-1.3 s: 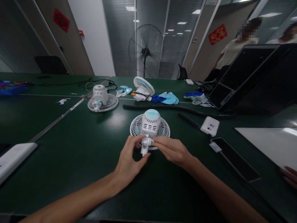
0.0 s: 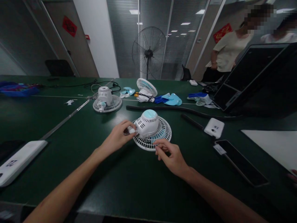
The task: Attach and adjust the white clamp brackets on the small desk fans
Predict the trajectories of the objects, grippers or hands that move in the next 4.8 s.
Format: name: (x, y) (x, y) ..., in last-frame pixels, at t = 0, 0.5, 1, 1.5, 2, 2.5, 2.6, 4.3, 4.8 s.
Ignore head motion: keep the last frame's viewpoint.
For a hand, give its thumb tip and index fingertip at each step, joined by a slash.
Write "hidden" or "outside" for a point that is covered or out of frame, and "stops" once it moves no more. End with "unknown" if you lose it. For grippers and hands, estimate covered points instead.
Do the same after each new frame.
white fan head with light blue motor cap: (150, 128) (85, 128) (71, 106) stops
white fan head with open motor housing: (107, 100) (107, 100) (107, 100) (109, 99) (109, 99) (108, 107) (109, 111) (156, 130) (156, 131)
white clamp bracket: (102, 109) (102, 109) (102, 109) (106, 113) (110, 117) (114, 120) (117, 125) (134, 159) (134, 159)
left hand: (135, 133)/(136, 131) (66, 128)/(63, 129) (73, 110)/(65, 110) (106, 105)/(104, 101) (108, 103)/(104, 100) (110, 111)/(110, 112) (113, 117)/(114, 117) unknown
right hand: (156, 149)/(153, 145) (155, 151)/(151, 149) (155, 151)/(150, 150) (155, 151)/(150, 150) (155, 151)/(150, 151) (154, 151)/(150, 150) (155, 151)/(150, 150) (165, 146)/(160, 147) (163, 147)/(158, 148)

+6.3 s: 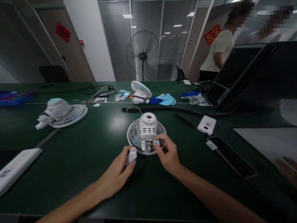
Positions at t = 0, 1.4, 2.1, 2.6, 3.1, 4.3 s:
white clamp bracket: (132, 155) (140, 148) stops
light blue screw knob: (156, 142) (146, 145) stops
left hand: (135, 160)/(137, 152) (143, 156)/(140, 147) (144, 157)/(138, 149) stops
right hand: (155, 144)/(154, 141) (150, 150)/(143, 145) (150, 149)/(146, 146) (153, 148)/(149, 144) (151, 148)/(150, 149) (152, 149)/(148, 145)

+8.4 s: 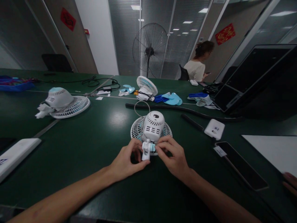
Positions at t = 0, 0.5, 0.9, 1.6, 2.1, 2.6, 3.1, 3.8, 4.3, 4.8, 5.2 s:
right hand: (157, 148)/(156, 150) (159, 150)/(156, 145) (157, 149)/(155, 147) (157, 150)/(154, 149) (159, 151)/(154, 148) (157, 152)/(155, 150) (155, 150)/(155, 156) (155, 153)/(154, 147) (160, 153)/(154, 150) (157, 153)/(154, 147) (157, 150)/(155, 147)

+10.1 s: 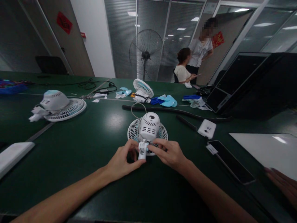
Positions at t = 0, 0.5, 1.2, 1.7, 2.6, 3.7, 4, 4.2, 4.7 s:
white clamp bracket: (142, 151) (142, 151) (142, 150) (142, 151) (142, 151) (142, 150) (141, 150) (142, 150) (124, 138)
light blue screw knob: (147, 147) (148, 148) (148, 147) (148, 147) (147, 147) (148, 147) (147, 146) (148, 147) (128, 135)
left hand: (144, 161)/(140, 150) (144, 162)/(140, 150) (144, 161)/(140, 150) (144, 162)/(140, 150) (144, 161)/(140, 150) (143, 161)/(140, 149) (143, 161)/(140, 149) (143, 161)/(140, 149) (129, 139)/(134, 133)

